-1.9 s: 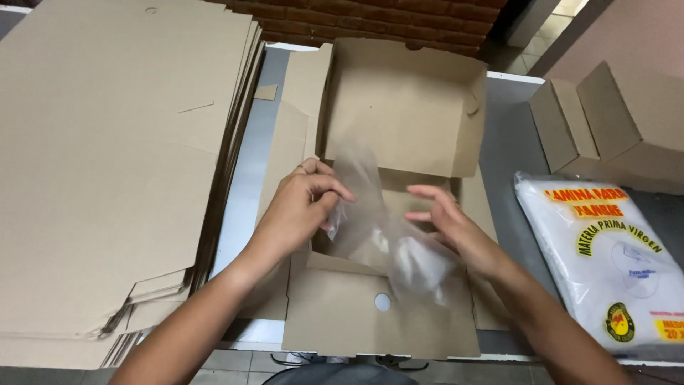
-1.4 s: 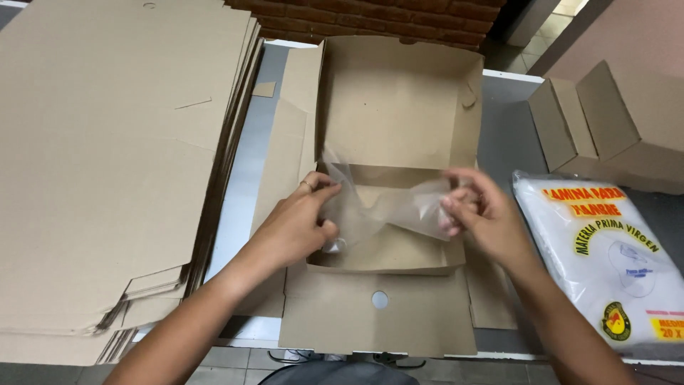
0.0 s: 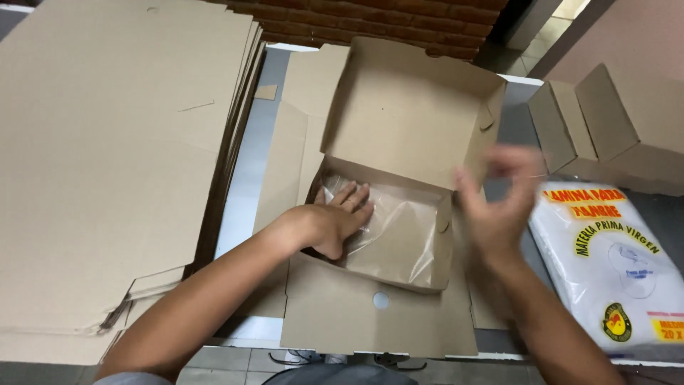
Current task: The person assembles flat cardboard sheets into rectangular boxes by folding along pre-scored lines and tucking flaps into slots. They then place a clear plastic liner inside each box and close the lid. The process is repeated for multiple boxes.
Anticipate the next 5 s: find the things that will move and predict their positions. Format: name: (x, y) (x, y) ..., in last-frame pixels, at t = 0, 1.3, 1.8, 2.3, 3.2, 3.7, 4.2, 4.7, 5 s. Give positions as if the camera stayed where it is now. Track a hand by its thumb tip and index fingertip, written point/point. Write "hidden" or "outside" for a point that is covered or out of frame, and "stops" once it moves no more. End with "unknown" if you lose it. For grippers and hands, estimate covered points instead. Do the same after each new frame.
small brown cardboard box: (401, 171) (395, 226) (387, 219) (384, 172) (356, 171) (381, 165) (379, 167) (332, 114) (186, 55)
left hand: (326, 247)/(375, 203) (290, 239)/(344, 205) (334, 224)/(310, 208) (318, 200)/(302, 164) (294, 191)/(278, 162) (313, 180)/(300, 152) (321, 182)/(301, 166) (251, 142)/(218, 112) (94, 88)/(68, 59)
right hand: (451, 172)/(483, 155) (455, 266)/(459, 223) (443, 241)/(453, 213) (449, 209)/(451, 170) (442, 195)/(432, 201) (441, 199)/(449, 179) (455, 195)/(445, 179) (468, 183)/(441, 175) (462, 190)/(435, 181)

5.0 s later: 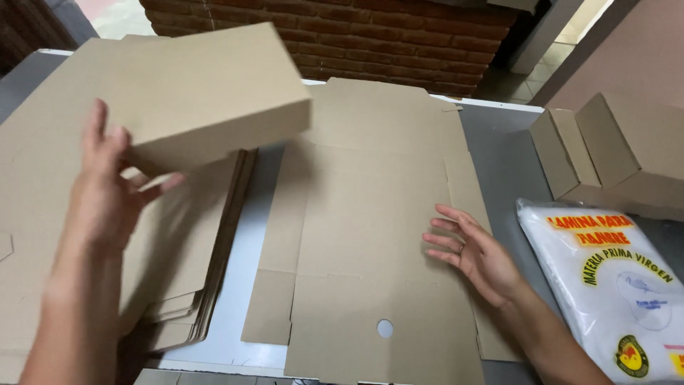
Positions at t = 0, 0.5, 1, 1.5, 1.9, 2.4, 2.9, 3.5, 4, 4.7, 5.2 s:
small brown cardboard box: (203, 98) (178, 139) (178, 139) (178, 139) (178, 139) (178, 139) hidden hidden hidden hidden hidden
foldable pizza-style cardboard box: (379, 225) (379, 225) (379, 226) (378, 226) (378, 227) (370, 227) (374, 224) (375, 218) (378, 190) (375, 189) (375, 198)
left hand: (122, 131)/(100, 105) (127, 160)/(84, 132) outside/(362, 293) (310, 269)/(292, 216) (268, 292)/(321, 287) (322, 280)/(311, 269) (335, 280)/(337, 270) (306, 371)/(354, 303) (321, 247)/(358, 223) (339, 288)/(345, 259) (330, 299)/(333, 289)
right hand: (463, 218)/(436, 209) (448, 235)/(431, 222) (392, 378)/(373, 288) (447, 255)/(458, 220) (467, 289)/(427, 288) (456, 328)/(446, 331) (430, 278)/(423, 276) outside/(390, 303) (444, 258)/(415, 229) (418, 289)/(417, 269) (409, 310)/(410, 293)

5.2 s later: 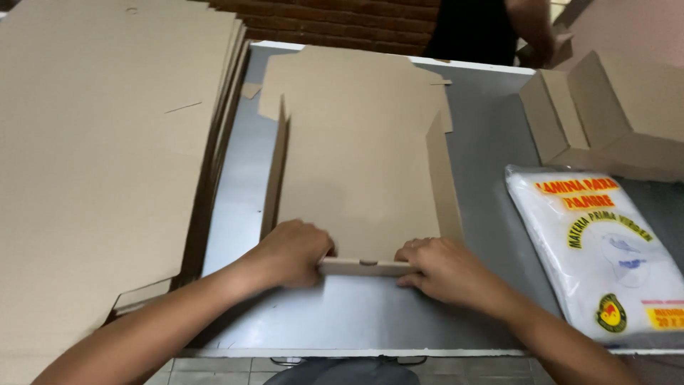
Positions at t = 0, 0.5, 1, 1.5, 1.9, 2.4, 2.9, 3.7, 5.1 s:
foldable pizza-style cardboard box: (361, 169) (355, 188) (355, 195) (357, 194) (357, 194) (357, 194) (357, 194) (361, 193) (366, 194)
clear plastic liner sheet: hidden hidden hidden (410, 223) (356, 192) (358, 199) (366, 234) (359, 248) (359, 248)
left hand: (318, 275)/(321, 265) (338, 314)/(341, 279) (345, 330)/(351, 286) (380, 300)/(352, 152) (332, 194)/(317, 162) (278, 239)/(303, 210) (327, 275)/(303, 271) (308, 189)/(265, 149) (248, 184)/(256, 195)
right hand: (399, 282)/(400, 264) (596, 237)/(601, 214) (611, 226)/(626, 203) (444, 211)/(438, 185) (473, 161)/(426, 164) (431, 163)/(416, 153) (389, 284)/(374, 239) (438, 184)/(460, 162) (490, 171)/(480, 164)

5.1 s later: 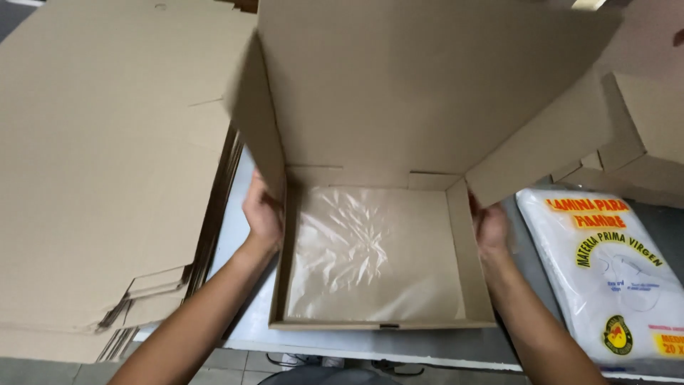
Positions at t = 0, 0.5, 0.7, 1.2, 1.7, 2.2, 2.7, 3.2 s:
foldable pizza-style cardboard box: (379, 198) (398, 254) (390, 250) (382, 232) (383, 227) (386, 219) (386, 215) (389, 212)
left hand: (265, 179)/(271, 191) (307, 177)/(313, 191) (309, 169)/(304, 166) (336, 319)/(278, 215) (335, 311)/(291, 212) (332, 293)/(276, 208) (309, 272)/(305, 220) (313, 266)/(311, 221)
right hand: (503, 185)/(493, 177) (466, 194)/(467, 201) (483, 202)/(470, 195) (451, 329)/(490, 230) (438, 316)/(467, 238) (440, 299)/(486, 239) (456, 288)/(465, 251) (406, 290)/(386, 278)

